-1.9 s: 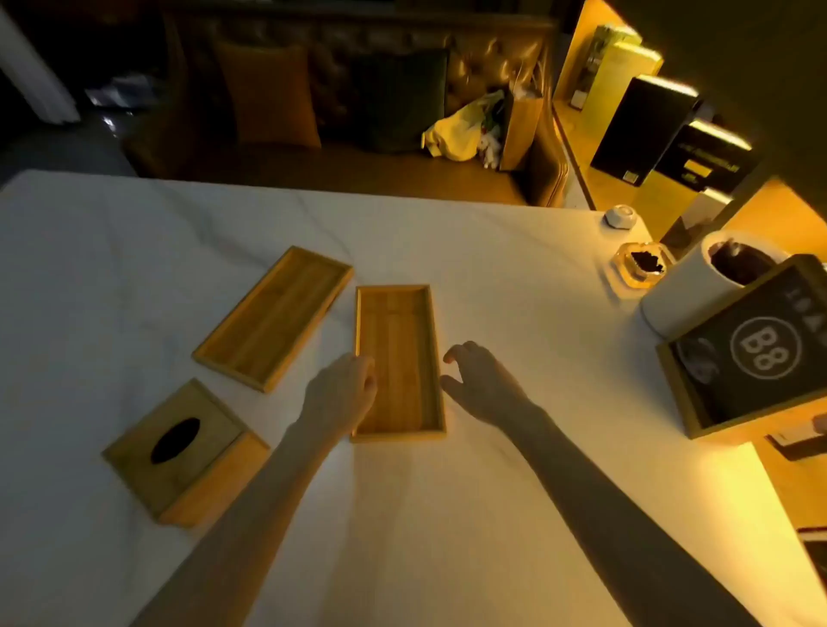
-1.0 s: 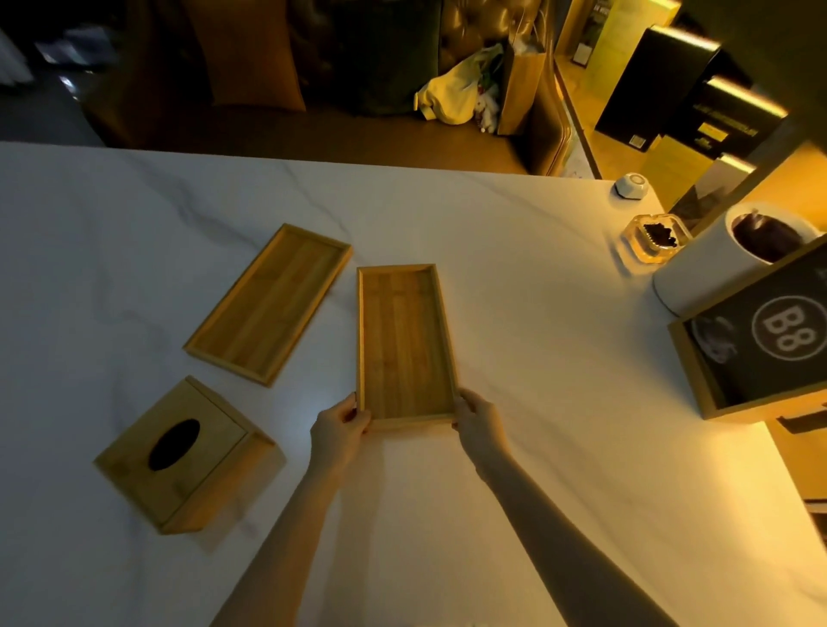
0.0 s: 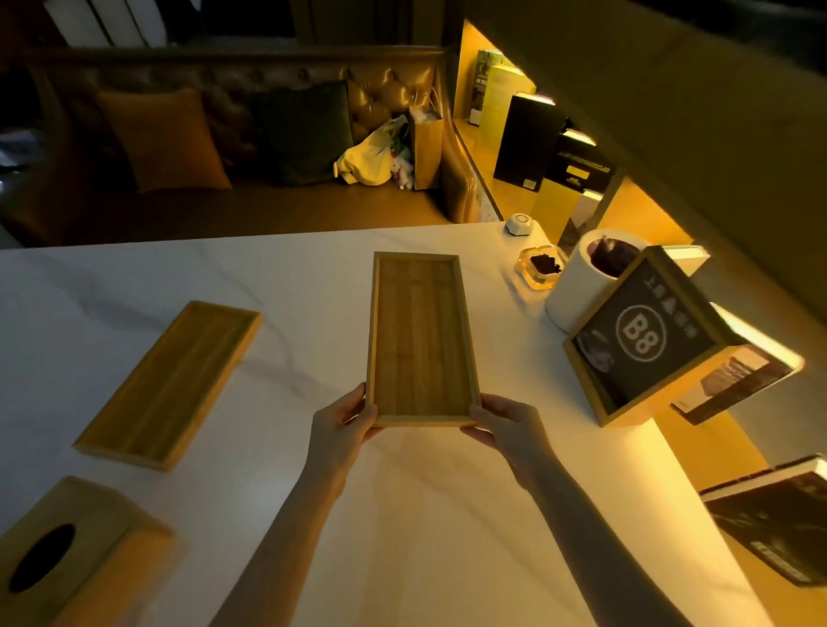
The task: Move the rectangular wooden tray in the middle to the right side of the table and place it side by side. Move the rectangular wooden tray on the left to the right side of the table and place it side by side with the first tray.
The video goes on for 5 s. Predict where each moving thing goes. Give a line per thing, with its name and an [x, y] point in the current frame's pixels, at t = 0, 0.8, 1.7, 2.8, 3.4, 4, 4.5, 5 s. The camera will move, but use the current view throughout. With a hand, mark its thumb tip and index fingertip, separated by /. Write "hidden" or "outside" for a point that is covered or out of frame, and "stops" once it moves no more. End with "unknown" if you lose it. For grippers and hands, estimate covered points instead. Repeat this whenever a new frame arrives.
rectangular wooden tray: [420, 337] [516, 348] [518, 357] [527, 356] stops
left hand: [376, 400]/[381, 380] [484, 391]/[480, 376] [494, 410]/[481, 393] [540, 459]/[519, 416] [542, 460]/[524, 415] [402, 371]/[402, 383] [142, 398]/[143, 380] [97, 427]/[90, 401]
right hand: [469, 408]/[466, 397] [561, 403]/[556, 400] [575, 415]/[572, 410] [586, 444]/[578, 430] [579, 456]/[580, 434] [463, 368]/[467, 376] [252, 398]/[259, 393] [180, 444]/[210, 406]

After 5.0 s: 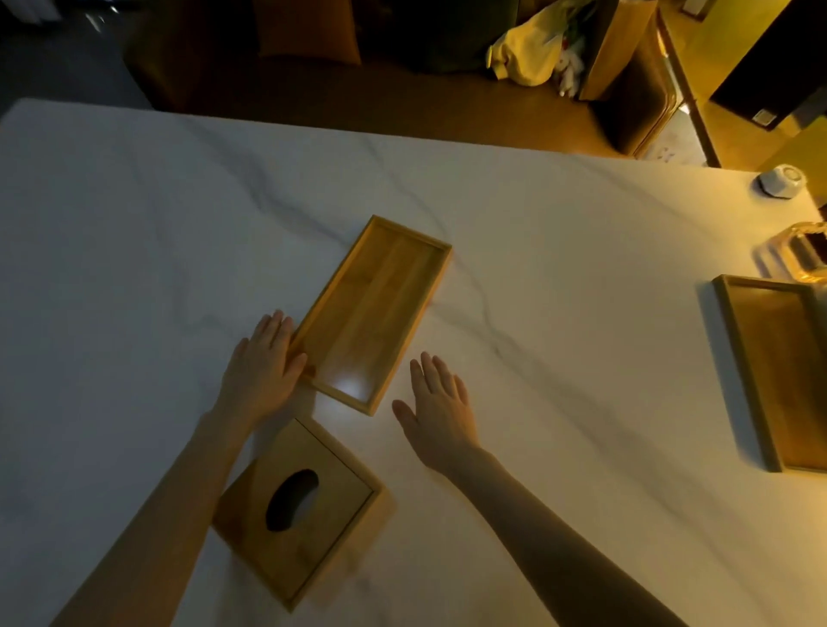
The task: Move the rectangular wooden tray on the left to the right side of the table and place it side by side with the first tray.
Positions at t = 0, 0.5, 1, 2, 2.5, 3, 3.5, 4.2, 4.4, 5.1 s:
rectangular wooden tray: [372, 312] [373, 316] [395, 304] [640, 331] [660, 351] [656, 350] [655, 353] [655, 353] [659, 352] [670, 358]
left hand: [301, 352]/[288, 319] [301, 341]/[298, 333] [332, 358]/[344, 352] [635, 424]/[621, 399] [670, 424]/[659, 406] [657, 416]/[640, 399] [656, 419]/[639, 399] [649, 429]/[629, 406] [649, 486]/[646, 433] [709, 487]/[645, 445]
right hand: [395, 395]/[416, 354] [395, 373]/[392, 376] [437, 375]/[439, 368] [763, 455]/[742, 429] [772, 451]/[753, 438] [762, 443]/[747, 430] [751, 441]/[738, 437] [759, 451]/[744, 439] [728, 496]/[733, 462] [750, 496]/[723, 475]

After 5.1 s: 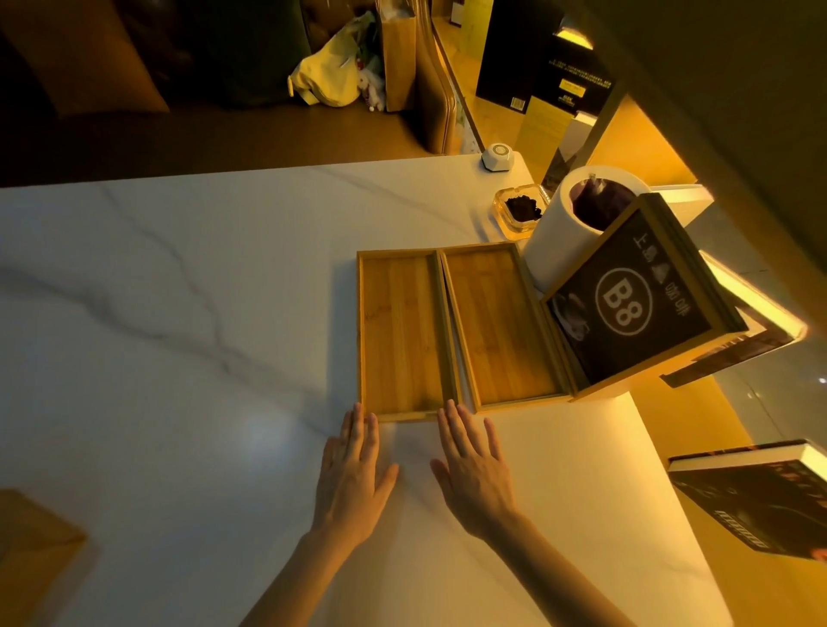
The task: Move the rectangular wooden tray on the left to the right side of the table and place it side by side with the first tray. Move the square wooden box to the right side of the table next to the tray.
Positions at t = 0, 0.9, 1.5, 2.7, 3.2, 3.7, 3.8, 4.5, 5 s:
square wooden tissue box: [28, 549] [28, 549] [28, 549] [28, 549] [28, 549] [45, 534] [42, 534] [216, 409] [448, 418]
left hand: [395, 446]/[367, 420] [410, 453]/[381, 429] [406, 454]/[384, 423] [264, 428]/[269, 414] outside outside outside [50, 487]/[75, 474] [391, 455]/[390, 446]
right hand: [435, 443]/[446, 429] [446, 443]/[458, 424] [443, 465]/[454, 421] [331, 398]/[337, 389] [46, 492]/[62, 476] outside/[22, 538] outside/[12, 553] [186, 475]/[209, 458] [507, 481]/[507, 456]

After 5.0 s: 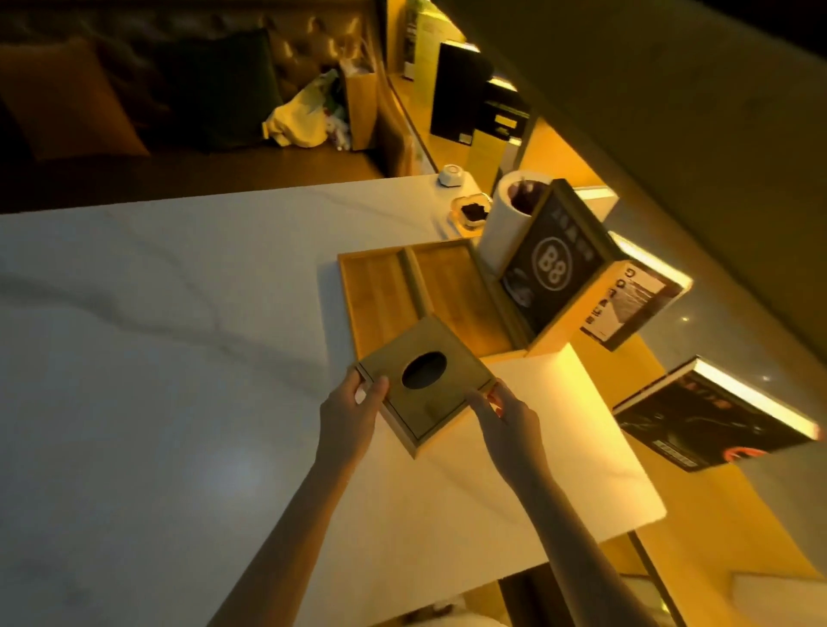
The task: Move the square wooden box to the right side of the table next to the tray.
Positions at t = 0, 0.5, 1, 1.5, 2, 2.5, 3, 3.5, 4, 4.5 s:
square wooden tissue box: [425, 379] [493, 403] [500, 409] [502, 408] [505, 408] [504, 406] [530, 395] [558, 379] [569, 371] [571, 370]
left hand: [380, 375]/[379, 376] [469, 395]/[459, 397] [481, 403]/[454, 382] [508, 426]/[480, 379] [505, 423]/[481, 370] [504, 446]/[480, 392] [532, 429]/[509, 377] [557, 408]/[540, 360] [569, 402]/[548, 353] [572, 400]/[550, 353]
right hand: [471, 386]/[472, 377] [547, 415]/[543, 408] [553, 418]/[552, 408] [552, 425]/[564, 402] [547, 432]/[566, 412] [508, 461]/[526, 422] [533, 447]/[550, 406] [567, 429]/[581, 390] [580, 420]/[595, 382] [589, 415]/[594, 378]

